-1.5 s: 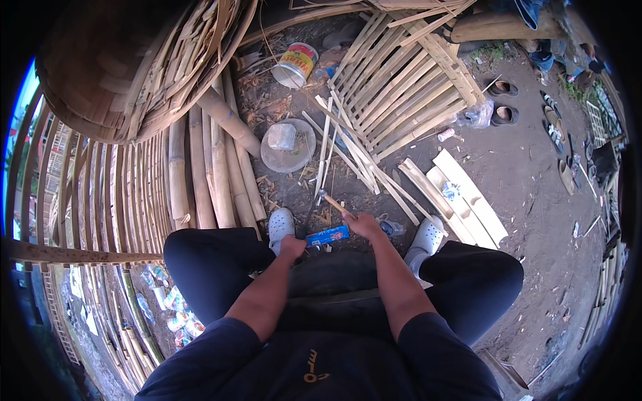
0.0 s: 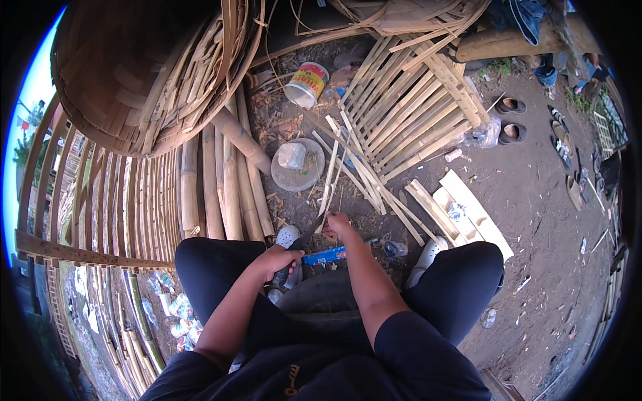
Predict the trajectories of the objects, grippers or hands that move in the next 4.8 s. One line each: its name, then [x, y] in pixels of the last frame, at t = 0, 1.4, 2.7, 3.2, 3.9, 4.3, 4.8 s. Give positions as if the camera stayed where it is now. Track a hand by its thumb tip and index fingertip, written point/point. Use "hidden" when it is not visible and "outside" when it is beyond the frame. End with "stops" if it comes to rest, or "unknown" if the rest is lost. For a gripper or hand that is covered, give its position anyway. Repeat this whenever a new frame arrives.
black-handled machete: [301, 244] [285, 226] [293, 189] [306, 188] [279, 192] [277, 198] [261, 203]
split bamboo slat: [327, 183] [366, 177] [319, 206] [320, 215] [292, 213] [284, 215] [269, 213]
narrow bamboo strip: [335, 184] [375, 167] [332, 203] [336, 215] [391, 181] [405, 186] [387, 232]
left hand: [304, 254]/[297, 262] [291, 257]/[284, 263] [322, 205]/[318, 205] [325, 220]/[326, 214] [297, 214]/[302, 211] [288, 223]/[295, 221] [274, 220]/[280, 218]
right hand: [324, 209]/[322, 217] [391, 187]/[380, 187] [334, 214]/[336, 220] [332, 215]/[332, 228] [386, 184]/[387, 192] [400, 193]/[405, 199] [420, 239]/[420, 239]

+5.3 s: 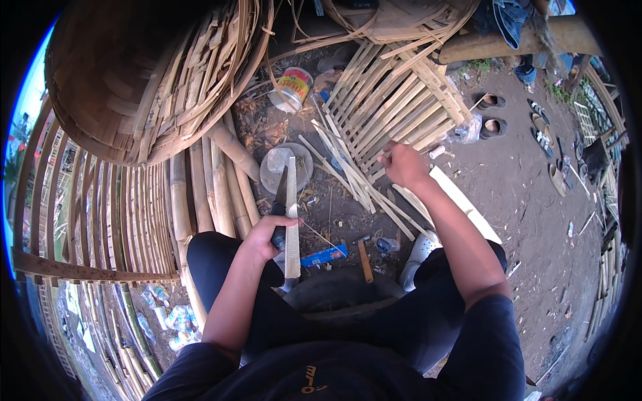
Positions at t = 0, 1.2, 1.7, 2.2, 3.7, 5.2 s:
black-handled machete: [280, 202] [288, 212] [318, 204] [330, 195] [360, 194] [366, 198]
split bamboo slat: [292, 217] [321, 165] stops
clear plastic coffee cup with straw: hidden hidden hidden [204, 311] [197, 272] [342, 362]
left hand: [295, 220]/[301, 219] [308, 220]/[310, 220] [331, 246]/[333, 239] [279, 243]/[272, 217] [241, 283]/[171, 242] outside/[312, 350]
right hand: [380, 159]/[390, 158] [366, 149]/[382, 152] [314, 210]/[328, 235] [321, 192]/[319, 197] [356, 192]/[359, 199] [359, 189]/[363, 197]

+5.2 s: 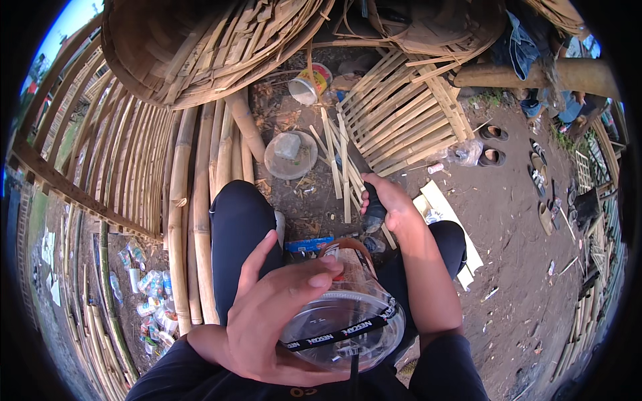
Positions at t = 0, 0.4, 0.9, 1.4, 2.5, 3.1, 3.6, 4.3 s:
black-handled machete: [368, 184] [367, 179] [365, 181] [363, 179] [355, 189] [359, 186] [361, 189] [439, 214]
clear plastic coffee cup with straw: [341, 313] [336, 311] [331, 308] [182, 195] [204, 208] [208, 217] [207, 218] hidden
left hand: [356, 368]/[328, 273] [354, 361]/[315, 269] [349, 356]/[313, 262] [210, 211]/[157, 179] [215, 213]/[192, 202] [223, 224]/[193, 209] [203, 230]/[171, 218] [358, 248]/[352, 248]
right hand: [364, 175]/[365, 184] [363, 177]/[364, 186] [363, 178]/[363, 184] [360, 178]/[363, 185] [353, 185]/[356, 192] [357, 186]/[360, 194] [355, 188]/[357, 197] [434, 209]/[434, 215]

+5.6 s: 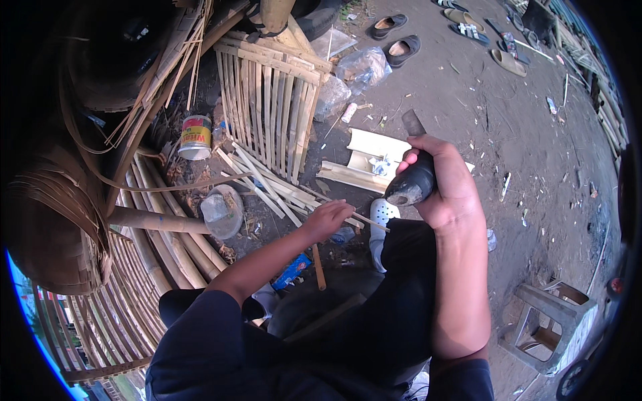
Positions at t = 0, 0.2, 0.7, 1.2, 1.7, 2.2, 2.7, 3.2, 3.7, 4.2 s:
black-handled machete: [418, 150] [418, 151] [416, 149] [421, 148] [424, 145] [442, 142] [442, 146] [442, 144] [445, 144] [433, 141]
thin bamboo strip: [346, 211] [326, 212] [288, 230] hidden hidden hidden hidden hidden hidden hidden
crumpled blue-white wrapper: [381, 165] [381, 165] [381, 165] [381, 165] [381, 165] [385, 168] [348, 149] [333, 156] stops
wide half-round bamboo section: [396, 150] [396, 150] [396, 150] [396, 150] [396, 150] [396, 150] [396, 150] [396, 150] [412, 157] [411, 149]
left hand: [344, 219]/[351, 212] [326, 225]/[334, 221] [286, 250]/[298, 240] [303, 204]/[304, 194] [344, 182]/[342, 188] [383, 179]/[382, 171] [347, 161]/[343, 159] [355, 155]/[348, 154] [355, 150]/[351, 154] [358, 141]/[361, 138]
right hand: [414, 139]/[413, 144] [414, 140]/[415, 144] [412, 137]/[414, 142] [415, 139]/[414, 142] [409, 141]/[411, 147] [434, 141]/[436, 145] [438, 143]/[438, 150] [440, 145]/[439, 152] [442, 145]/[440, 154] [424, 142]/[423, 146]

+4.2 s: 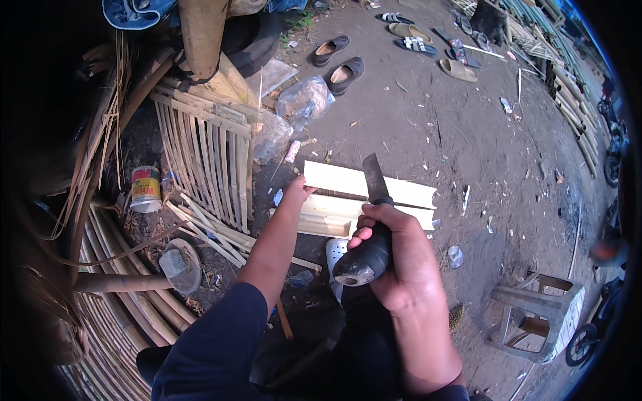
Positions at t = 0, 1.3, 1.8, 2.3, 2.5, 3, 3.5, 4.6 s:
black-handled machete: [381, 204] [353, 220] [277, 254] [236, 293] [227, 290] [202, 289] [172, 288] [169, 285]
wide half-round bamboo section: [367, 184] [156, 333] [119, 396] hidden hidden hidden outside outside
left hand: [313, 178]/[316, 174] [121, 296]/[118, 279] [166, 316]/[154, 300] [177, 320]/[170, 304] [173, 319]/[167, 301] [170, 305]/[160, 281] [168, 293]/[153, 273] [169, 308]/[154, 295]
right hand: [371, 207]/[370, 210] [344, 203]/[348, 202] [268, 247]/[270, 251] [223, 290]/[230, 291] [214, 286]/[219, 287] [200, 295]/[207, 297] [191, 309]/[195, 304] [191, 306]/[188, 297]

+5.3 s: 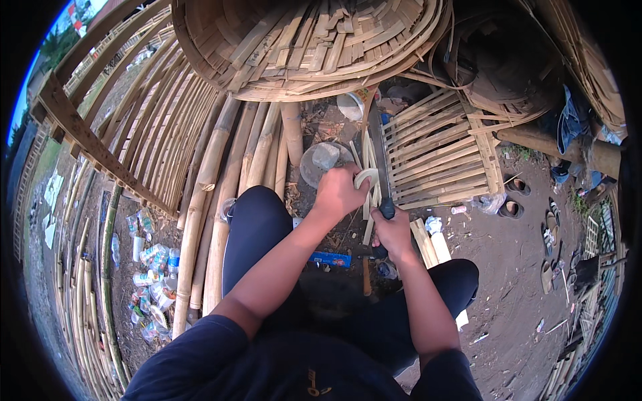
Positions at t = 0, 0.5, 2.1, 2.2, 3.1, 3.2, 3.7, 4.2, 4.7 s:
wooden-handled hammer: [366, 275] [366, 275] [366, 275] [366, 275] [366, 275] [366, 275] [374, 259] [441, 214] [434, 188]
black-handled machete: [384, 192] [395, 204] [385, 210] [387, 209] [359, 202] [359, 191] [350, 193] [344, 174] [344, 163]
wide half-round bamboo section: [366, 183] [373, 188] [372, 186] [372, 186] [356, 182] [363, 183] [365, 188] [369, 198] [364, 196]
left hand: [363, 180]/[359, 167] [366, 176]/[363, 180] [366, 175]/[357, 185] [362, 180]/[350, 193] [368, 205]/[366, 218] [363, 199]/[363, 206] [354, 195]/[353, 212] [336, 176]/[339, 194] [331, 165]/[336, 182]
right hand: [373, 209]/[377, 222] [383, 221]/[386, 232] [378, 231]/[382, 236] [377, 230]/[382, 236] [384, 239]/[382, 251] [374, 260]/[376, 268] [377, 269]/[379, 269] [429, 232]/[430, 236] [401, 192]/[393, 191]

